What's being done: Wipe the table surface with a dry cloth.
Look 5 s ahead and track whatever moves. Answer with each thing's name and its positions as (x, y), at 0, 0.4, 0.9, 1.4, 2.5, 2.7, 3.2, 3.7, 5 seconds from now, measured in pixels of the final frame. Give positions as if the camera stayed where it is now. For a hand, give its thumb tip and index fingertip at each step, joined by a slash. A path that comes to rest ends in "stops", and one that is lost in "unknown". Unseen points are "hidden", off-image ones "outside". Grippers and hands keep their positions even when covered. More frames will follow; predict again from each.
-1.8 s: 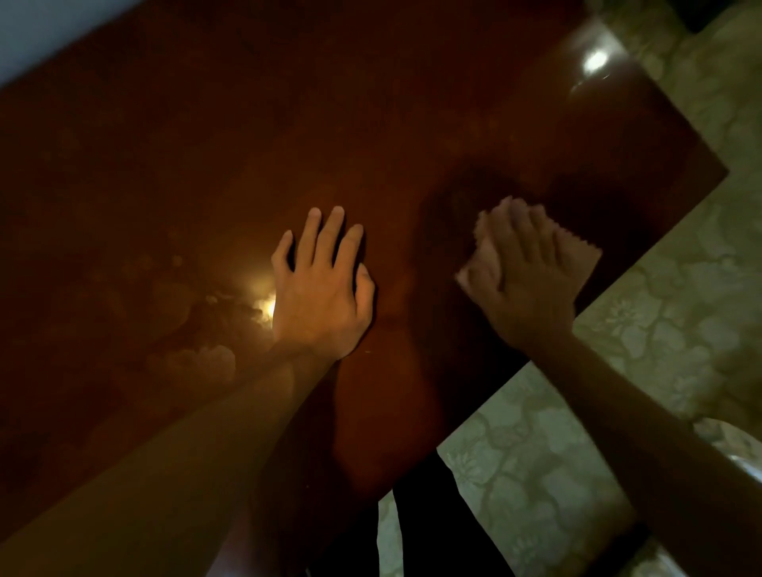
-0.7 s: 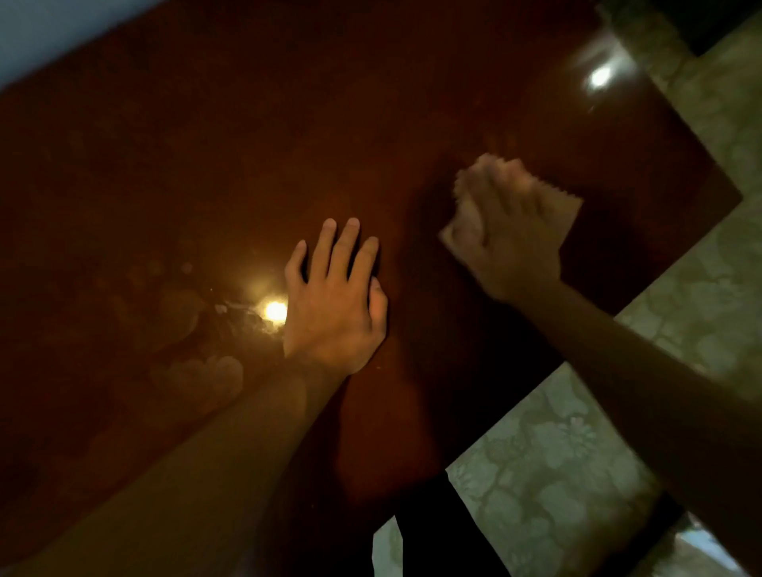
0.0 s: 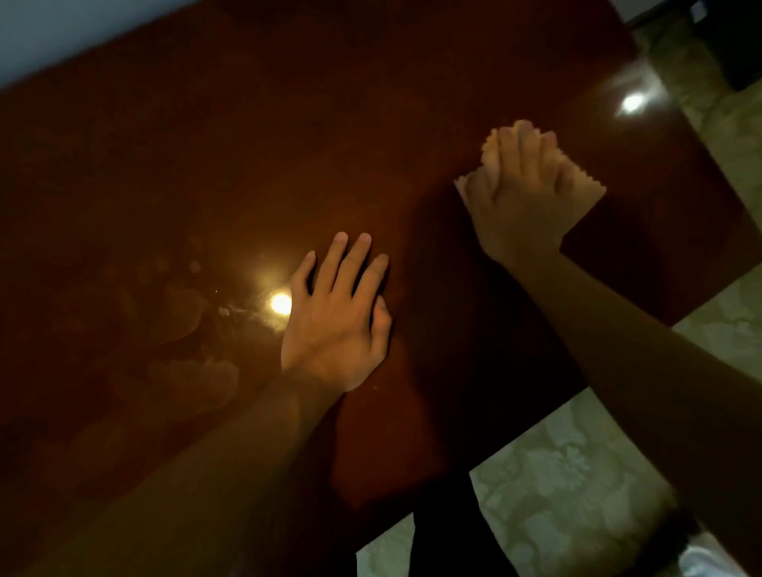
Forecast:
peach cloth with zigzag edges: (529, 181) (469, 171) (439, 170) (434, 151) (382, 58) (414, 7) outside outside outside
left hand: (379, 293)/(376, 253) (380, 292)/(374, 252) (381, 286)/(371, 252) (352, 163)/(315, 127) (349, 164)/(315, 133) (350, 170)/(317, 135) (346, 167)/(315, 135) (348, 167)/(318, 136) (407, 141)/(375, 114)
right hand: (478, 167)/(512, 128) (417, 183)/(423, 139) (394, 188)/(392, 144) (386, 170)/(388, 121) (331, 73)/(336, 31) (367, 15)/outside outside outside outside

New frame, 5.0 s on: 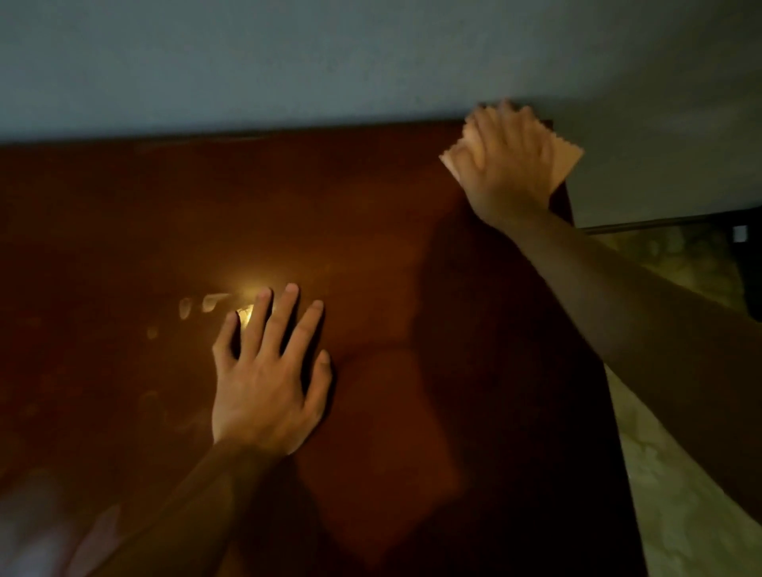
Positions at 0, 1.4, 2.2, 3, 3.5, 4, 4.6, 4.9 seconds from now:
peach cloth with zigzag edges: (510, 155) (379, 279) (507, 315) (464, 395) (472, 418) (533, 432) (515, 487) (368, 524)
right hand: (453, 148)/(478, 119) (325, 297)/(332, 245) (452, 319)/(465, 273) (404, 379)/(450, 335) (413, 393)/(463, 356) (482, 410)/(528, 373) (461, 455)/(515, 420) (302, 531)/(332, 471)

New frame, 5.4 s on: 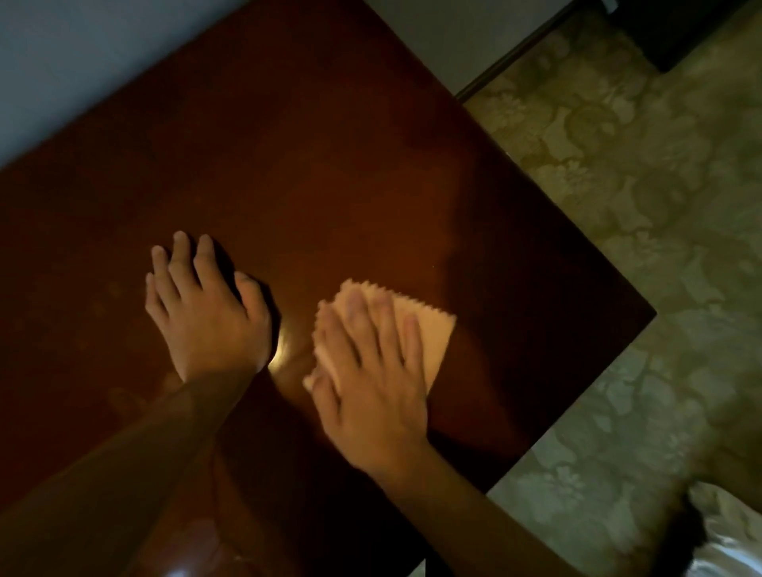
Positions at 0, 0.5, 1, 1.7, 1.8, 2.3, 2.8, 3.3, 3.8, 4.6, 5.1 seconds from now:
peach cloth with zigzag edges: (380, 345) (477, 326) (561, 293) (589, 282) (576, 311) (594, 307) (599, 307) (492, 425) (432, 438) (416, 416) (291, 534)
left hand: (234, 273)/(193, 240) (317, 294)/(304, 258) (380, 307)/(363, 269) (384, 307)/(360, 267) (383, 309)/(359, 268) (382, 306)/(363, 266) (382, 309)/(365, 268) (382, 308)/(363, 267) (382, 308)/(363, 268) (366, 323)/(368, 294) outside
right hand: (323, 364)/(335, 304) (414, 329)/(435, 274) (510, 300)/(529, 246) (540, 277)/(565, 234) (525, 308)/(556, 263) (547, 309)/(573, 263) (566, 299)/(601, 261) (439, 434)/(462, 377) (378, 466)/(382, 405) (374, 453)/(373, 386) outside/(234, 515)

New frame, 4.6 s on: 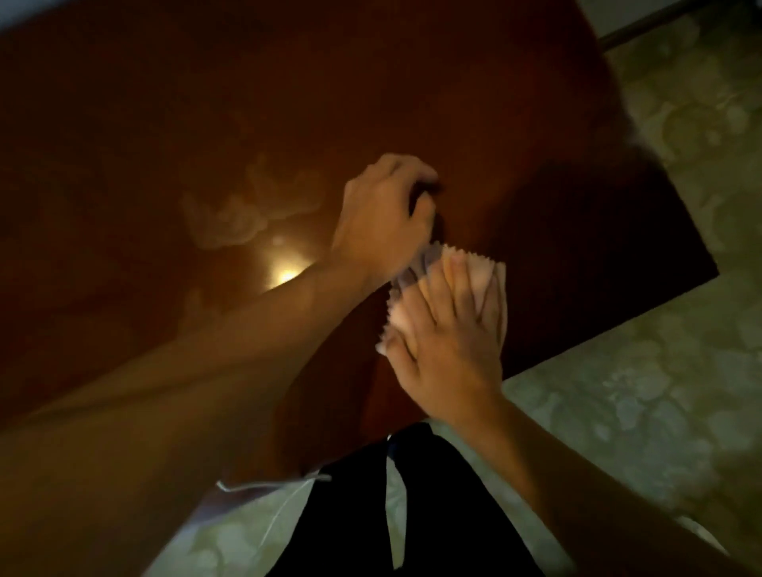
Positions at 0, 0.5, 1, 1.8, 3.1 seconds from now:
peach cloth with zigzag edges: (444, 303) (305, 366) (32, 427) outside outside
left hand: (426, 193)/(434, 170) (97, 420)/(102, 391) outside outside outside
right hand: (395, 327)/(411, 266) (266, 403)/(260, 337) outside outside outside

